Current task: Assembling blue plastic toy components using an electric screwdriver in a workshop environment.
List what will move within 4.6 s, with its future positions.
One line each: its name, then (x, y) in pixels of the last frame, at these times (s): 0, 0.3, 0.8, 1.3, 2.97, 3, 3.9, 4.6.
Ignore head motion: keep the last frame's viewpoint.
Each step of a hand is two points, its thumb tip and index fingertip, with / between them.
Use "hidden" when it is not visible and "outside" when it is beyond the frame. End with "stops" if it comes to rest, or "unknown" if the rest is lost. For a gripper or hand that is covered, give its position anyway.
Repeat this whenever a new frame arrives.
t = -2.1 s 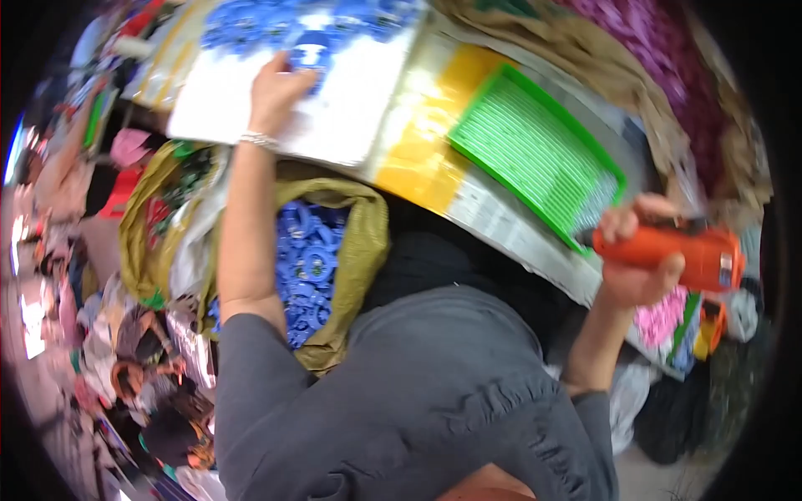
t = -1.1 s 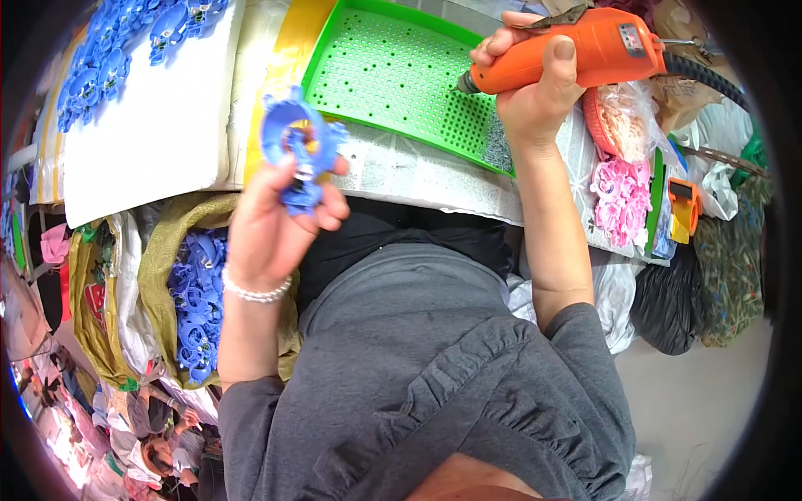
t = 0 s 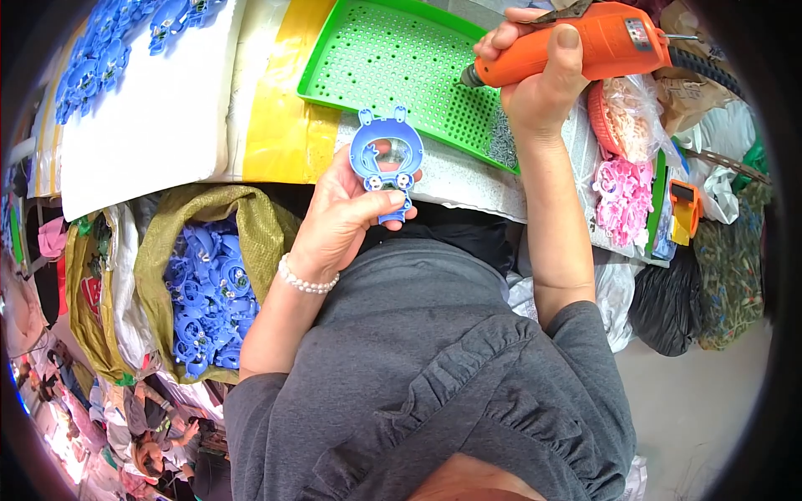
orange electric screwdriver: (576, 48) (578, 52) (631, 173) (597, 221) (582, 68) (582, 68) (600, 249) (564, 261)
blue plastic toy shell: (386, 160) (388, 159) (392, 155) (398, 157) (397, 162) (397, 163) (415, 169) (420, 172)
left hand: (403, 193)/(390, 145) (406, 194)/(392, 147) (412, 190)/(390, 145) (418, 193)/(397, 149) (418, 198)/(396, 145) (418, 198)/(396, 145) (430, 207)/(412, 157) (444, 203)/(420, 168)
right hand: (574, 27)/(525, 13) (610, 65)/(545, 23) (711, 288)/(623, 74) (678, 322)/(554, 120) (591, 66)/(515, 27) (591, 65)/(515, 27) (668, 373)/(578, 214) (625, 334)/(507, 204)

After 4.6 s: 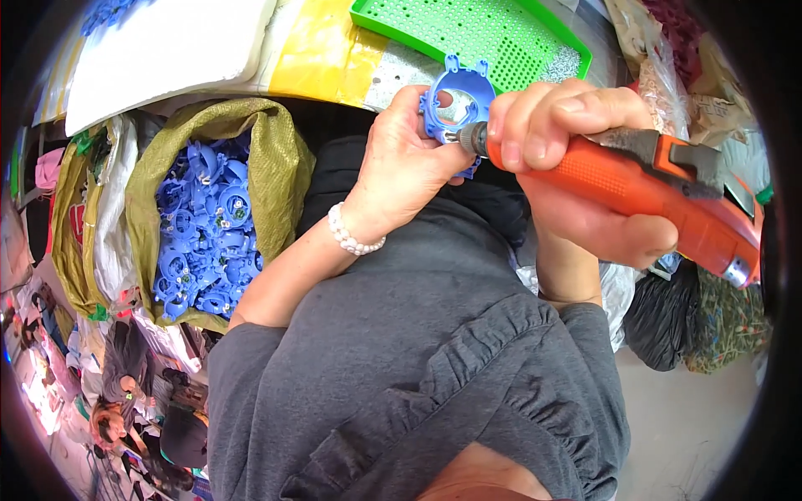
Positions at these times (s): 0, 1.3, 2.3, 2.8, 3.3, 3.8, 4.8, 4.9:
orange electric screwdriver: (627, 185) (645, 147) (653, 155) (647, 69) (624, 46) (620, 45) (654, 140) (652, 138)
blue plastic toy shell: hidden hidden (164, 2) (271, 31) (416, 87) (428, 81) (440, 85) (442, 85)
left hand: (480, 145)/(458, 108) (162, 52)/(151, 51) (174, 25)/(165, 20) (269, 85)/(278, 26) (426, 144)/(418, 86) (431, 126)/(427, 77) (447, 125)/(437, 87) (447, 126)/(438, 88)
right hand: (670, 285)/(583, 107) (673, 184)/(600, 81) (674, 185)/(610, 88) (659, 74)/(591, 14) (632, 43)/(568, 1) (625, 34)/(577, 5) (698, 233)/(608, 51) (698, 229)/(604, 50)

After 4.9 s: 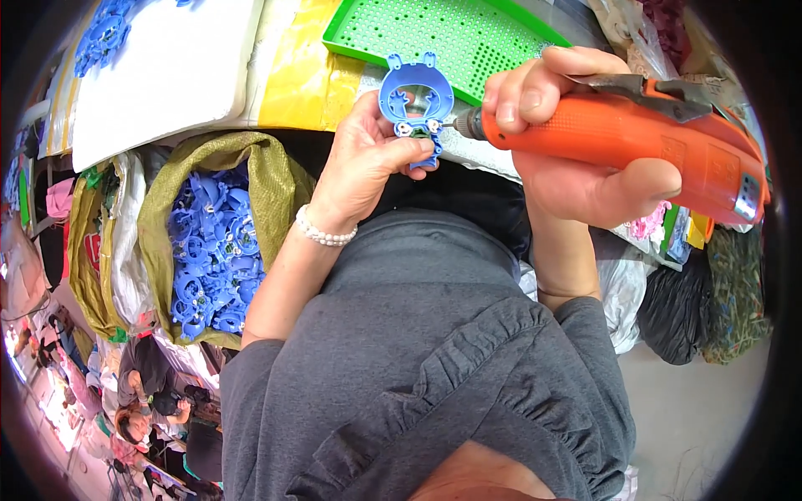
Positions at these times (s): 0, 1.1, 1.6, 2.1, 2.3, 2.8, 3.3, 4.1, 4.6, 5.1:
orange electric screwdriver: (627, 135) (607, 142) (613, 148) (606, 154) (602, 156) (604, 174) (596, 40) (597, 48) (598, 50) (639, 88)
blue plastic toy shell: (416, 105) (420, 115) (422, 120) (420, 123) (424, 127) (420, 128) (415, 111) (423, 112) stops
left hand: (430, 142)/(420, 105) (434, 149)/(426, 110) (436, 154)/(431, 116) (435, 158)/(430, 121) (439, 161)/(429, 126) (443, 163)/(436, 127) (439, 154)/(423, 111) (443, 155)/(424, 111) (445, 156)/(427, 114) (446, 155)/(430, 116)
right hand: (689, 227)/(562, 46) (668, 223)/(542, 65) (680, 243)/(552, 62) unknown

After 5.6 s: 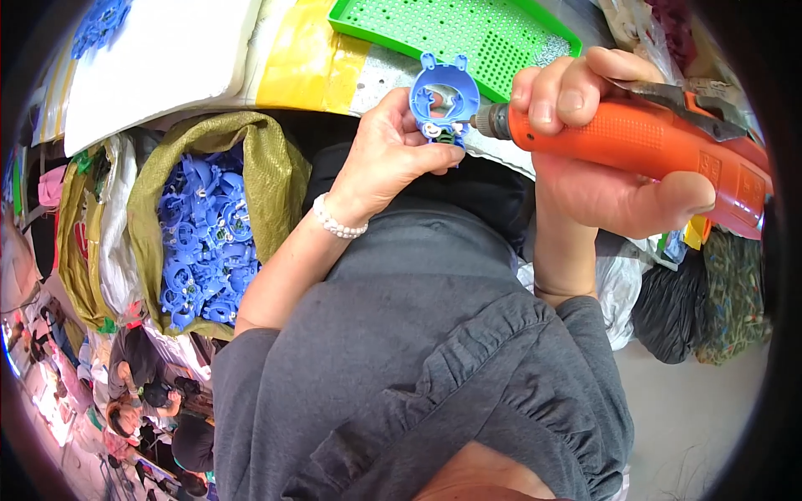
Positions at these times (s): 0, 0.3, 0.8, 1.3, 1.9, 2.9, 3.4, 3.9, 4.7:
orange electric screwdriver: (642, 144) (626, 143) (611, 140) (604, 139) (601, 176) (633, 162) (624, 135) (626, 126) (634, 130)
blue plastic toy shell: (444, 105) (447, 105) (453, 104) (445, 102) (450, 102) (430, 97) (232, 147) (226, 170) hidden
left hand: (459, 147)/(448, 104) (462, 149)/(454, 109) (469, 148)/(460, 113) (461, 141)/(443, 114) (466, 140)/(446, 114) (439, 140)/(422, 97) (246, 186)/(206, 150) (187, 196)/(177, 185) outside
right hand: (715, 246)/(612, 41) (703, 250)/(589, 46) (676, 239)/(554, 52) (671, 206)/(554, 71) (642, 247)/(524, 83) (691, 230)/(603, 71) (681, 175)/(595, 54) (675, 169)/(584, 51) (654, 153)/(590, 70)

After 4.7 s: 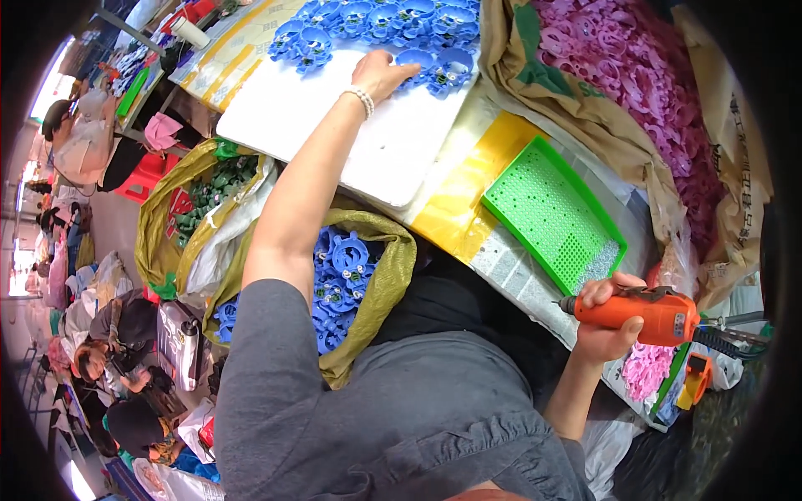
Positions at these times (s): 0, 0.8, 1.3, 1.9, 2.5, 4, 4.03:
orange electric screwdriver: (635, 313) (644, 262) (635, 271) (635, 269) (637, 271) (617, 330) (616, 331)
blue plastic toy shell: (414, 66) (430, 200) (490, 251) (501, 256) (503, 257) (524, 272) (525, 273)
left hand: (416, 68)/(395, 73) (427, 203)/(439, 192) (493, 267)/(495, 247) (506, 272)/(505, 248) (505, 277)/(507, 251) (526, 298)/(520, 266) (527, 299)/(521, 266)
right hand: (643, 327)/(621, 273) (646, 266)/(616, 223) (634, 275)/(605, 228) (631, 273)/(602, 228) (636, 277)/(606, 228) (629, 369)/(596, 272) (624, 378)/(596, 279)

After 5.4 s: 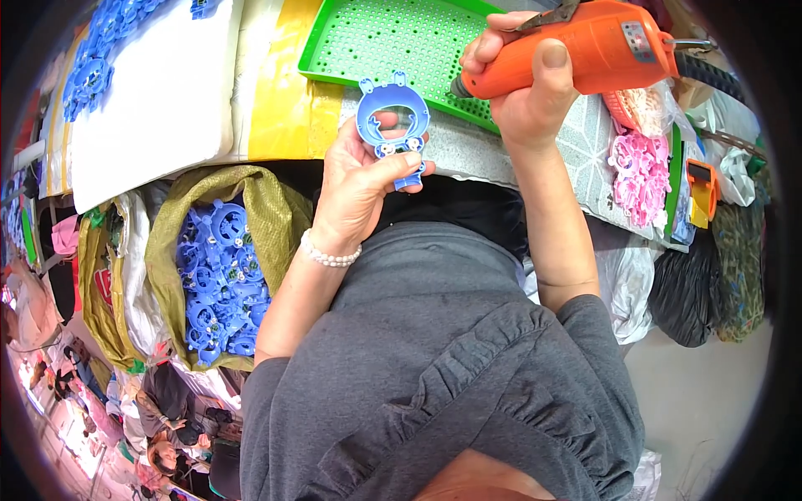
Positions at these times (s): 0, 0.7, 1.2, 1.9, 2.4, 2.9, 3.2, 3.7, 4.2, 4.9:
orange electric screwdriver: (570, 55) (625, 148) (590, 166) (594, 202) (573, 159) (585, 144) (590, 145) (601, 146) (596, 56) (573, 62)
blue plastic toy shell: (392, 127) (421, 134) (426, 138) (427, 123) (188, 261) (217, 238) (217, 238) (217, 238) hidden hidden
blue plastic toy shell: (204, 6) (204, 6) (204, 6) (204, 6) (204, 6) (204, 6) (204, 6) outside (280, 121) (368, 118)
left hand: (418, 153)/(395, 117) (436, 166)/(420, 126) (442, 174)/(425, 137) (435, 170)/(411, 130) (217, 263)/(184, 246) (186, 171)/(167, 169) (195, 20)/(174, 31) (225, 0)/(214, 11) (282, 143)/(301, 90) (386, 141)/(387, 120)
right hand: (603, 110)/(543, 30) (709, 244)/(590, 46) (672, 233)/(511, 69) (680, 287)/(587, 124) (637, 216)/(511, 83) (617, 190)/(513, 82) (614, 193)/(516, 86) (616, 178)/(534, 92) (620, 67)/(513, 8) (564, 67)/(482, 19)

